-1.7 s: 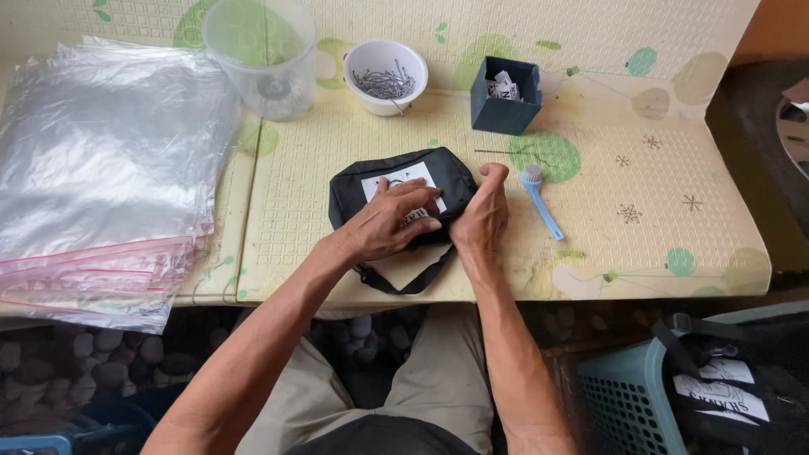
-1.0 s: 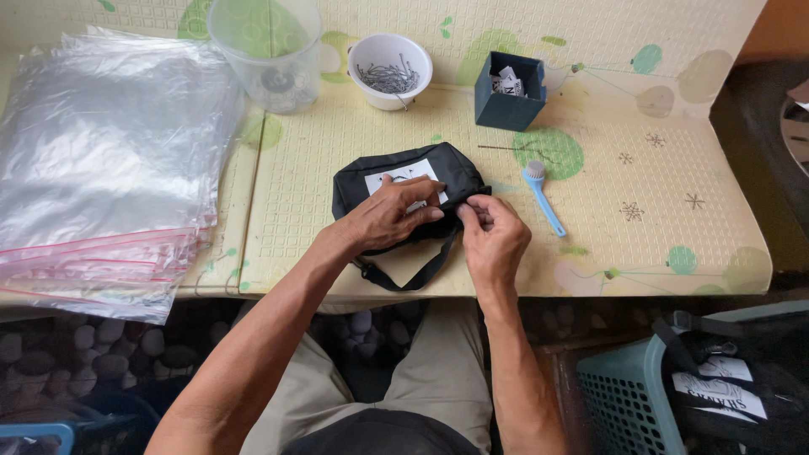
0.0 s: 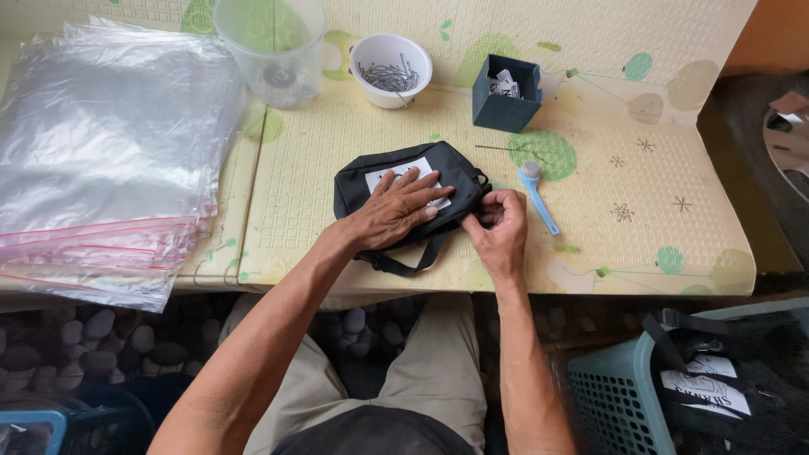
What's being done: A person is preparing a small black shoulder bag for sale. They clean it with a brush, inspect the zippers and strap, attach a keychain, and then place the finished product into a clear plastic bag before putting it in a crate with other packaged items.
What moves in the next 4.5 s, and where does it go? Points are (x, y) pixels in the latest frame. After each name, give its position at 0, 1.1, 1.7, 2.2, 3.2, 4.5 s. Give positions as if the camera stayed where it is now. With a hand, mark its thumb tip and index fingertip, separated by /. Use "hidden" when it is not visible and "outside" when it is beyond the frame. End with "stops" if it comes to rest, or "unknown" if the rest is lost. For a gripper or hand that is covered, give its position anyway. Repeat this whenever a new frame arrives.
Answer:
left hand: (438, 211)/(451, 191) (434, 212)/(450, 195) (447, 237)/(451, 204) (437, 227)/(434, 222) (440, 218)/(455, 204) (431, 218)/(449, 203)
right hand: (463, 212)/(484, 204) (440, 217)/(496, 188) (443, 237)/(484, 188) (465, 219)/(486, 181) (476, 216)/(477, 220) (467, 215)/(484, 204)

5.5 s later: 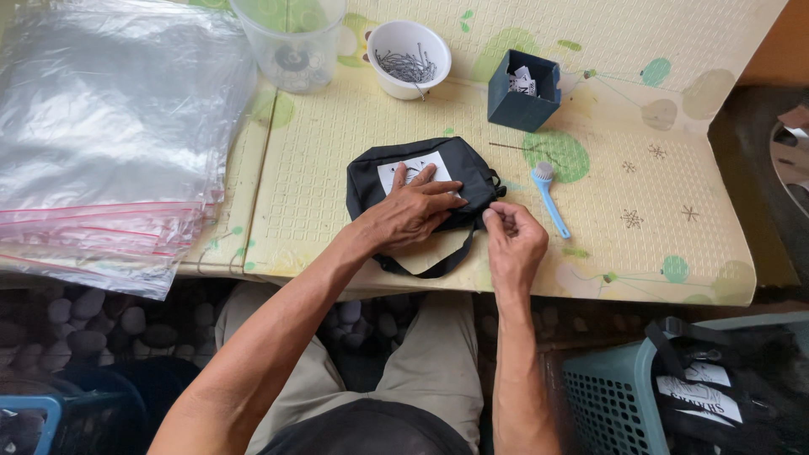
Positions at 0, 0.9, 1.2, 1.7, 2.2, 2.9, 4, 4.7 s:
left hand: (446, 215)/(464, 206) (446, 218)/(456, 214) (447, 218)/(456, 214) (447, 219)/(456, 214) (457, 224)/(460, 217) (454, 219)/(469, 210) (450, 215)/(463, 205) (457, 229)/(454, 222)
right hand: (488, 212)/(490, 207) (471, 224)/(492, 214) (506, 219)/(512, 209) (487, 225)/(495, 218) (494, 199)/(518, 196) (497, 215)/(500, 209) (434, 243)/(443, 247) (503, 221)/(507, 214)

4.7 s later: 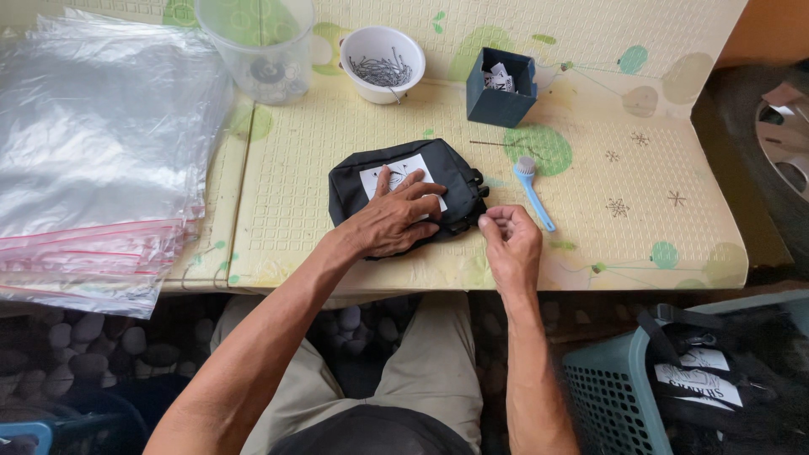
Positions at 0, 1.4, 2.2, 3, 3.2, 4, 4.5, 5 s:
small blue brush: (533, 195) (533, 195) (533, 195) (533, 195) (533, 195) (533, 195) (533, 195) (493, 188)
left hand: (439, 230)/(436, 223) (434, 220)/(428, 216) (436, 224)/(429, 221) (434, 221)/(428, 217) (435, 221)/(427, 217) (416, 222)/(395, 192) (396, 236)/(360, 169) (405, 255)/(346, 153)
right hand: (485, 218)/(489, 211) (471, 209)/(475, 214) (481, 208)/(491, 204) (466, 214)/(472, 214) (473, 210)/(475, 214) (466, 210)/(470, 210) (478, 211)/(478, 207) (507, 223)/(500, 218)

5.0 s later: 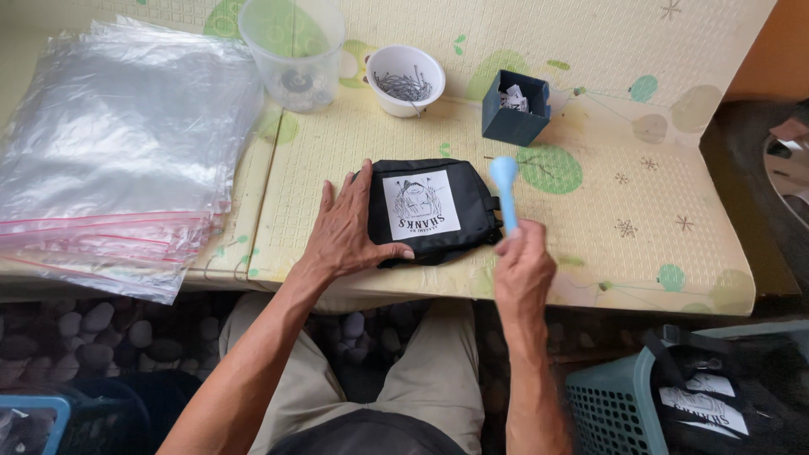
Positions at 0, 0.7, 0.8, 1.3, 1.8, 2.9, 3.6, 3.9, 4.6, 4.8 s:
black shoulder bag with white patch: (427, 209) (427, 207) (426, 203) (423, 196) (413, 195) stops
small blue brush: (507, 198) (548, 203) (564, 213) (553, 215) stops
small metal ball chain: hidden hidden hidden hidden (409, 104) (414, 236) (415, 257) (412, 260) (412, 264) (404, 269)
left hand: (419, 259)/(368, 159) (417, 261)/(373, 166) (411, 254)/(373, 161) (407, 234)/(378, 152) (356, 188)/(363, 153) (408, 227)/(405, 215) (414, 239)/(406, 223) (406, 239)/(401, 223) (398, 246)/(396, 231) (391, 254)/(393, 234)
right hand: (519, 233)/(512, 228) (565, 229)/(562, 226) (575, 230)/(572, 229) (475, 167)/(474, 165) (408, 111)/(413, 110) (424, 238)/(422, 236) (421, 265)/(420, 260) (420, 268)/(420, 256) (428, 273)/(424, 268) (429, 280)/(424, 276)

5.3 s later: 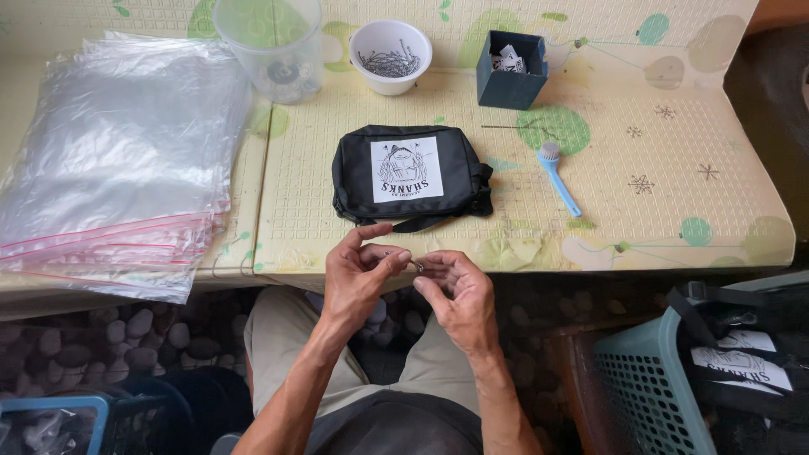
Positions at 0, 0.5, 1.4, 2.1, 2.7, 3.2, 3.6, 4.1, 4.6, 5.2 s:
small metal ball chain: (415, 265) (419, 264) (425, 261) (491, 206) (476, 210) (473, 209) (473, 206) (464, 194) (455, 188) (454, 188)
left hand: (411, 256)/(391, 225) (419, 261)/(400, 234) (426, 258)/(408, 247) (465, 211)/(468, 207) (463, 214)/(464, 206) (463, 216)/(466, 209) (464, 208)/(461, 208) (455, 193)/(452, 191) (456, 190)/(452, 190) (449, 186)/(448, 192)
right hand: (414, 280)/(423, 258) (420, 264)/(416, 265) (427, 268)/(427, 263) (494, 207)/(497, 207) (482, 213)/(484, 214) (476, 213)/(480, 212) (474, 209)/(474, 210) (464, 196)/(468, 195) (457, 190)/(457, 190) (452, 191)/(457, 184)

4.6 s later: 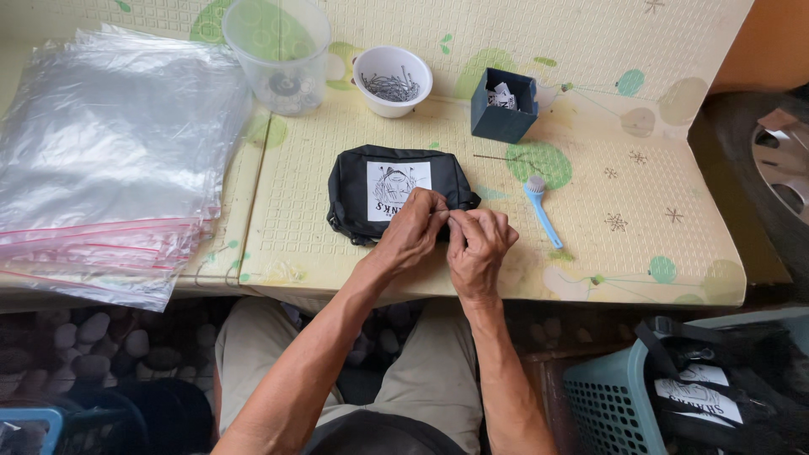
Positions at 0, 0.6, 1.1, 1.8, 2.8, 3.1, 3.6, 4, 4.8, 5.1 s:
dark cartoon keychain charm: hidden hidden hidden hidden hidden hidden hidden hidden (353, 105) (395, 204)
left hand: (448, 215)/(444, 215) (441, 211)/(440, 216) (442, 211)/(439, 217) (445, 217)/(440, 207) (444, 205)/(440, 201) outside (279, 62)/(280, 59) (282, 65)/(279, 54) (350, 90)/(335, 49) (403, 190)/(400, 186)

